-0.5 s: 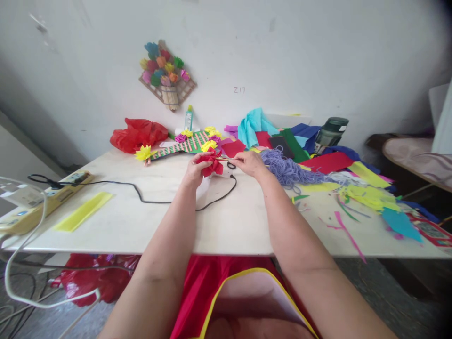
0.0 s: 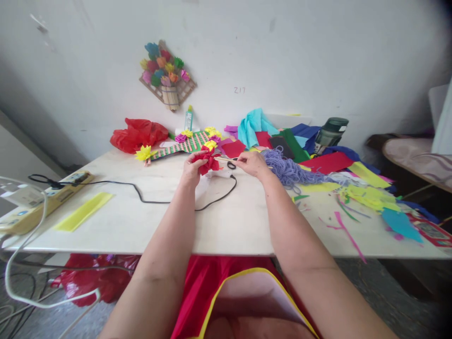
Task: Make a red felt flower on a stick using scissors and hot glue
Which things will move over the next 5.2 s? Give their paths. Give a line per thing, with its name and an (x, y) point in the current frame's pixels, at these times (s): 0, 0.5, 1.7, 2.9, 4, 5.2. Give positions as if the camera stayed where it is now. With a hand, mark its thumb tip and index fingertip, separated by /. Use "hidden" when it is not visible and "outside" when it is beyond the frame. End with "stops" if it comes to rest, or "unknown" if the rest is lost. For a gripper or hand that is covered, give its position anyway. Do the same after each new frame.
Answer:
thin wooden stick: (227, 160) (243, 168) (263, 184) stops
white hot glue gun: (206, 183) (206, 183) (216, 172) (233, 153) stops
right hand: (234, 162)/(236, 163) (243, 168)/(245, 169) (228, 172)/(228, 168) (231, 166)/(236, 168) stops

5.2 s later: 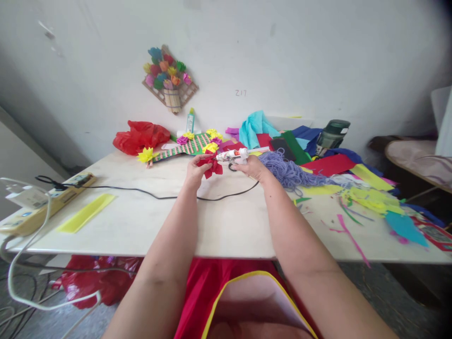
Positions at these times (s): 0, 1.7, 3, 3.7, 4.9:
thin wooden stick: (264, 186) (264, 186) hidden (228, 160) (229, 161)
white hot glue gun: (234, 155) (214, 175) (204, 187) stops
left hand: (214, 164)/(210, 157) (204, 160)/(199, 153) (210, 164)/(207, 157) (212, 165)/(209, 158) (215, 167)/(213, 160)
right hand: (230, 167)/(239, 168) (220, 176)/(216, 170) unknown

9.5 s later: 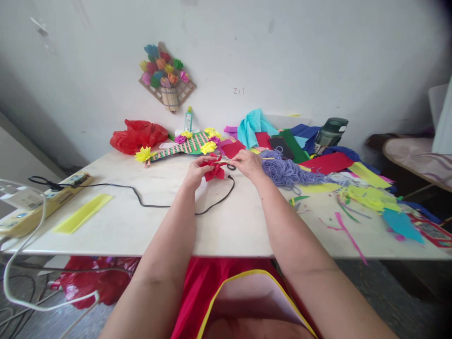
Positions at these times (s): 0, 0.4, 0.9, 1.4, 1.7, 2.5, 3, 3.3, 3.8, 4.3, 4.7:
thin wooden stick: (225, 163) (227, 161) (227, 161) (226, 163) (226, 162) (227, 163) (226, 162) (226, 161) (228, 159) (235, 152) (235, 156)
right hand: (231, 162)/(231, 163) (232, 161)/(232, 163) (231, 160)/(231, 161) (231, 161)/(231, 163) (231, 161)/(231, 163) (230, 162)/(230, 163) (231, 161)/(230, 163) (231, 161)/(231, 163) (231, 161)/(232, 163) (239, 155)/(239, 162) (238, 158)/(238, 165)

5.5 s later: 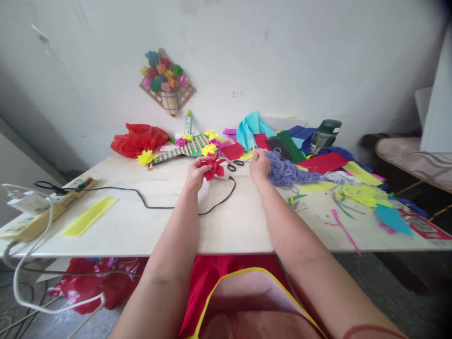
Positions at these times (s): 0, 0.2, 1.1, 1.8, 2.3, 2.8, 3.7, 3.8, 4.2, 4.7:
thin wooden stick: (253, 148) (273, 141) (237, 164) (238, 171) hidden hidden hidden hidden hidden hidden
left hand: (213, 166)/(210, 159) (213, 167)/(209, 160) (213, 166)/(209, 159) (215, 167)/(211, 160) (218, 169)/(216, 162) (220, 170)/(219, 163) stops
right hand: (256, 154)/(254, 154) (270, 149)/(267, 146) (242, 170)/(241, 168) (241, 169)/(238, 169) (224, 163)/(224, 164) (222, 165)/(225, 166) (220, 165)/(226, 166) (220, 165)/(225, 166) stops

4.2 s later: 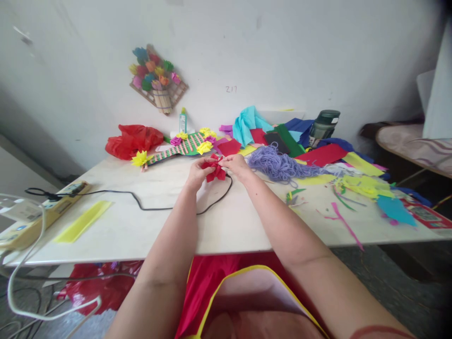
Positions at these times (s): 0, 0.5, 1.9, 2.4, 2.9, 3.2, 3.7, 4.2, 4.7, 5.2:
left hand: (218, 168)/(214, 162) (218, 167)/(213, 161) (216, 168)/(214, 161) (216, 167)/(213, 161) (215, 167)/(212, 160) (215, 166)/(212, 157) (215, 166)/(211, 156) (215, 165)/(210, 157) (213, 163)/(208, 158) (210, 159)/(208, 159)
right hand: (218, 163)/(219, 164) (218, 164)/(218, 166) (219, 162)/(216, 163) (218, 162)/(216, 163) (220, 161)/(218, 160) (219, 161)/(216, 161) (219, 160)/(216, 161) (222, 159)/(220, 153) stops

